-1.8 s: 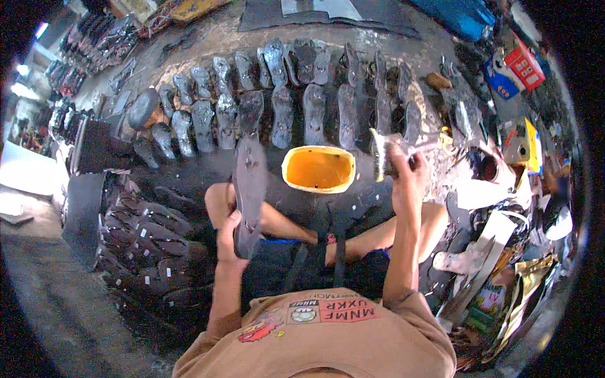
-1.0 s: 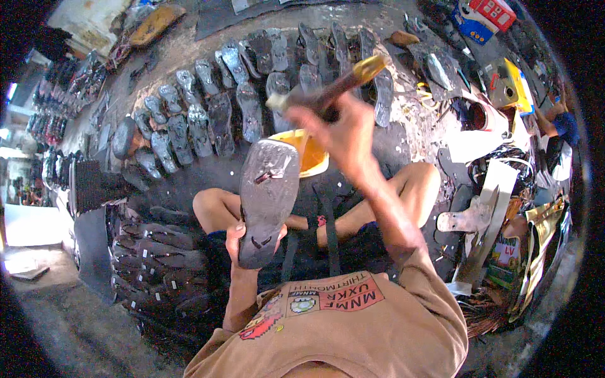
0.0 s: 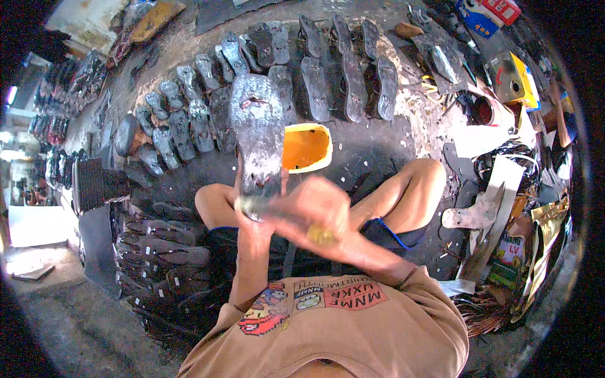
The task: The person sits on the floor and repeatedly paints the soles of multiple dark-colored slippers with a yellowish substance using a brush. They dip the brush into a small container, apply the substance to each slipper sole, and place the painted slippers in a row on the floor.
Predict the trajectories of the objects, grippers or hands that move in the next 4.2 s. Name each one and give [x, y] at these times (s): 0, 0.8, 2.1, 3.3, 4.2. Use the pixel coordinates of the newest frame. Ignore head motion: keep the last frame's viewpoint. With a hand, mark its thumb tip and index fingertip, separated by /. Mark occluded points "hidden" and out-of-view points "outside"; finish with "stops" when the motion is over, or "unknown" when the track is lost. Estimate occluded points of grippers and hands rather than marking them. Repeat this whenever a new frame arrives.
wooden-handled paint brush: [282, 217] [419, 112] [338, 168] [340, 75] [300, 172]
dark flip-flop slipper: [259, 142] [292, 32] [265, 41] stops
dark flip-flop slipper: hidden hidden [230, 205] [272, 188] [275, 140]
left hand: [238, 174]/[258, 158] [286, 34]/[293, 31] [230, 239]/[224, 221] [238, 212]/[265, 197] [238, 175]/[256, 153]
right hand: [278, 208]/[284, 197] [401, 108]/[404, 110] [338, 160]/[341, 155] [312, 91]/[323, 83] [281, 170]/[292, 163]

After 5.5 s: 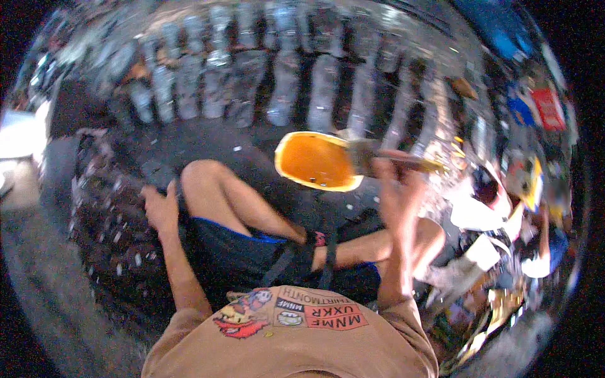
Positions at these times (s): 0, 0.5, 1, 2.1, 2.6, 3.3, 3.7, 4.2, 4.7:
wooden-handled paint brush: [388, 159] [400, 165] [402, 174] [363, 212] [384, 213] [391, 228] [459, 194] [452, 177] [352, 164]
dark flip-flop slipper: [157, 178] [166, 174] [226, 196] [302, 188] [318, 169] [387, 101] [428, 65] stops
left hand: [169, 188]/[151, 188] [176, 207]/[164, 197] [227, 224]/[224, 211] [258, 204]/[283, 188] [276, 176]/[298, 154] [337, 92]/[352, 80] [415, 57]/[418, 59] [257, 188]/[261, 179] [140, 255]/[122, 251]
right hand: [410, 170]/[417, 168] [395, 165]/[396, 164] [421, 172]/[413, 164] [337, 228]/[348, 210] [319, 246]/[331, 233] [390, 221]/[396, 212] [449, 178]/[451, 179] [456, 176]/[452, 172] [354, 168]/[358, 162]

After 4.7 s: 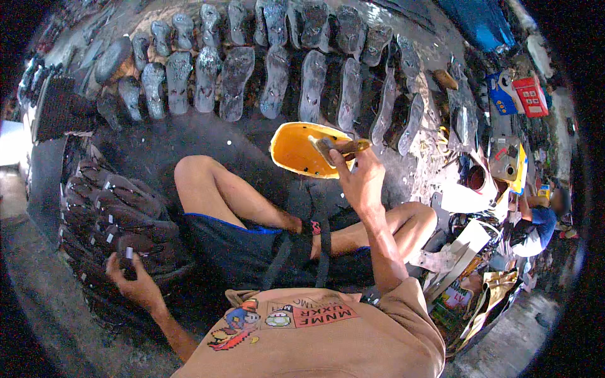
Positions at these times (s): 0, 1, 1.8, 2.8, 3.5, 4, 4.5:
wooden-handled paint brush: [337, 149] [399, 149] [411, 116] [330, 233] [412, 147] [414, 143] [329, 153]
dark flip-flop slipper: [142, 257] [261, 197] [306, 216] [311, 143] [232, 2] [244, 17] [244, 17]
left hand: [129, 255]/[111, 252] [222, 215]/[241, 197] [254, 228]/[279, 210] [255, 160]/[283, 141] [221, 6]/[229, 6] [187, 123]/[185, 119] [128, 230]/[128, 239]
right hand: [339, 153]/[343, 147] [384, 153]/[378, 144] [366, 134]/[383, 126] [318, 221]/[331, 197] [397, 141]/[400, 142] [412, 140]/[408, 142] [328, 156]/[333, 150]

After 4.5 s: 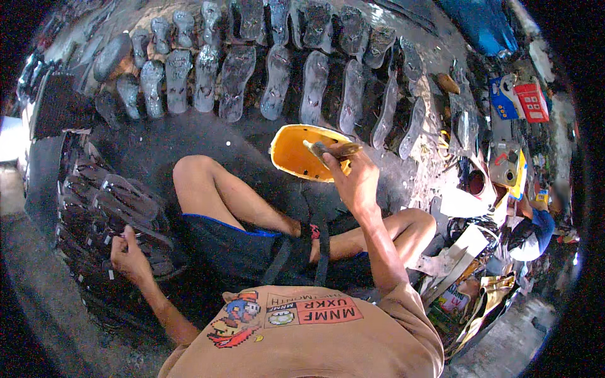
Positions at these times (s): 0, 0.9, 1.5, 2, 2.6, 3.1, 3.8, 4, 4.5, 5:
wooden-handled paint brush: [333, 152] [310, 141] [398, 129] [346, 183] [329, 234] [412, 160] [411, 149] [424, 152] [336, 149] [378, 175]
dark flip-flop slipper: [142, 242] [283, 207] [298, 215] [309, 169] [310, 154] outside [215, 15] stops
dark flip-flop slipper: hidden hidden hidden hidden hidden hidden hidden hidden [135, 252] [218, 197]
left hand: [131, 229]/[130, 238] [233, 210]/[265, 202] [236, 222]/[274, 207] [252, 182]/[269, 163] [251, 170]/[279, 154] [152, 14]/[164, 3] [184, 91]/[183, 85] [103, 196]/[99, 200] [115, 243]/[117, 248] [209, 228]/[210, 206]
right hand: [332, 155]/[337, 149] [283, 179]/[299, 161] [363, 144]/[376, 133] [314, 204]/[320, 189] [312, 231]/[325, 216] [383, 158]/[386, 153] [406, 150]/[409, 148] [420, 149]/[420, 151] [341, 156]/[346, 149] [384, 168]/[379, 164]

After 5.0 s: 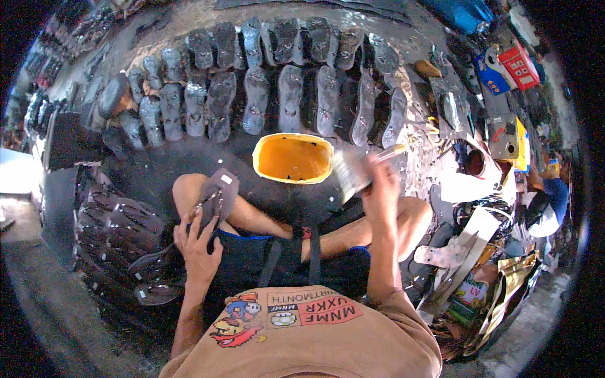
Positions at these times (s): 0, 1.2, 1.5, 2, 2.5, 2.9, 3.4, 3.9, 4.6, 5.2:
wooden-handled paint brush: [364, 170] [306, 185] [306, 187] [311, 209] [373, 159] [396, 139] [403, 134] [310, 158] [370, 148] [277, 199]
dark flip-flop slipper: [214, 203] [274, 181] [277, 164] [271, 152] [167, 59] [167, 55] [179, 56] stops
dark flip-flop slipper: [156, 263] [156, 263] [156, 263] [156, 263] [156, 263] [156, 263] [156, 263] [156, 262] [221, 219] [244, 194]
left hand: [212, 237]/[211, 216] [221, 209]/[253, 198] [233, 181]/[256, 165] [227, 174]/[252, 162] [151, 79]/[161, 65] [172, 59]/[177, 57] [129, 208]/[126, 208] [152, 256]/[157, 263] [218, 244]/[213, 234] [216, 215]/[250, 208]
right hand: [367, 162]/[364, 160] [286, 206]/[296, 196] [274, 205]/[289, 193] [279, 219]/[291, 201] [341, 165]/[346, 158] [381, 141]/[387, 143] [398, 132]/[405, 135] [313, 158]/[321, 154] [390, 143]/[379, 141] [269, 190]/[271, 177]

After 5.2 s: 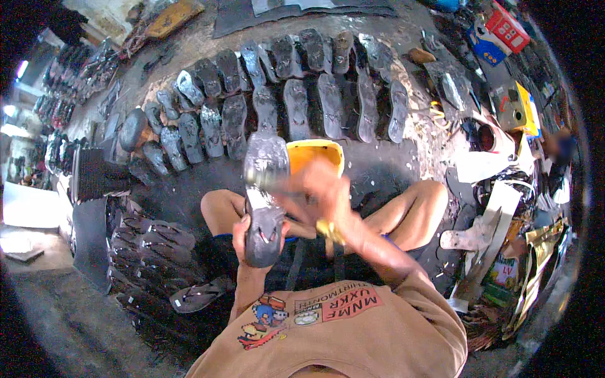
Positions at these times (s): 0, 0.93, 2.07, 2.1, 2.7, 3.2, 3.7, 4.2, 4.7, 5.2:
wooden-handled paint brush: [291, 197] [290, 218] [412, 135] [408, 134] [397, 108] [323, 146] [371, 161] [366, 136] [300, 189] [349, 138]
dark flip-flop slipper: [265, 198] [277, 155] [122, 88] [129, 93] [173, 98] stops
dark flip-flop slipper: [199, 296] [199, 296] hidden hidden hidden [207, 296] [245, 232] [258, 201] [277, 198] [283, 189]
left hand: [243, 221]/[273, 212] [250, 178]/[272, 165] [130, 105]/[128, 99] [137, 106]/[135, 102] [143, 164]/[145, 161] [215, 290]/[213, 298] [229, 251]/[220, 242] [241, 224]/[256, 209] [248, 217]/[281, 211] [251, 203]/[280, 195]
right hand: [284, 190]/[283, 178] [276, 213]/[283, 198] [385, 132]/[396, 135] [383, 136]/[395, 138] [390, 106]/[403, 114] [324, 151]/[328, 146] [365, 156]/[369, 156] [368, 127]/[361, 125] [294, 187]/[297, 174] [319, 162]/[325, 148]

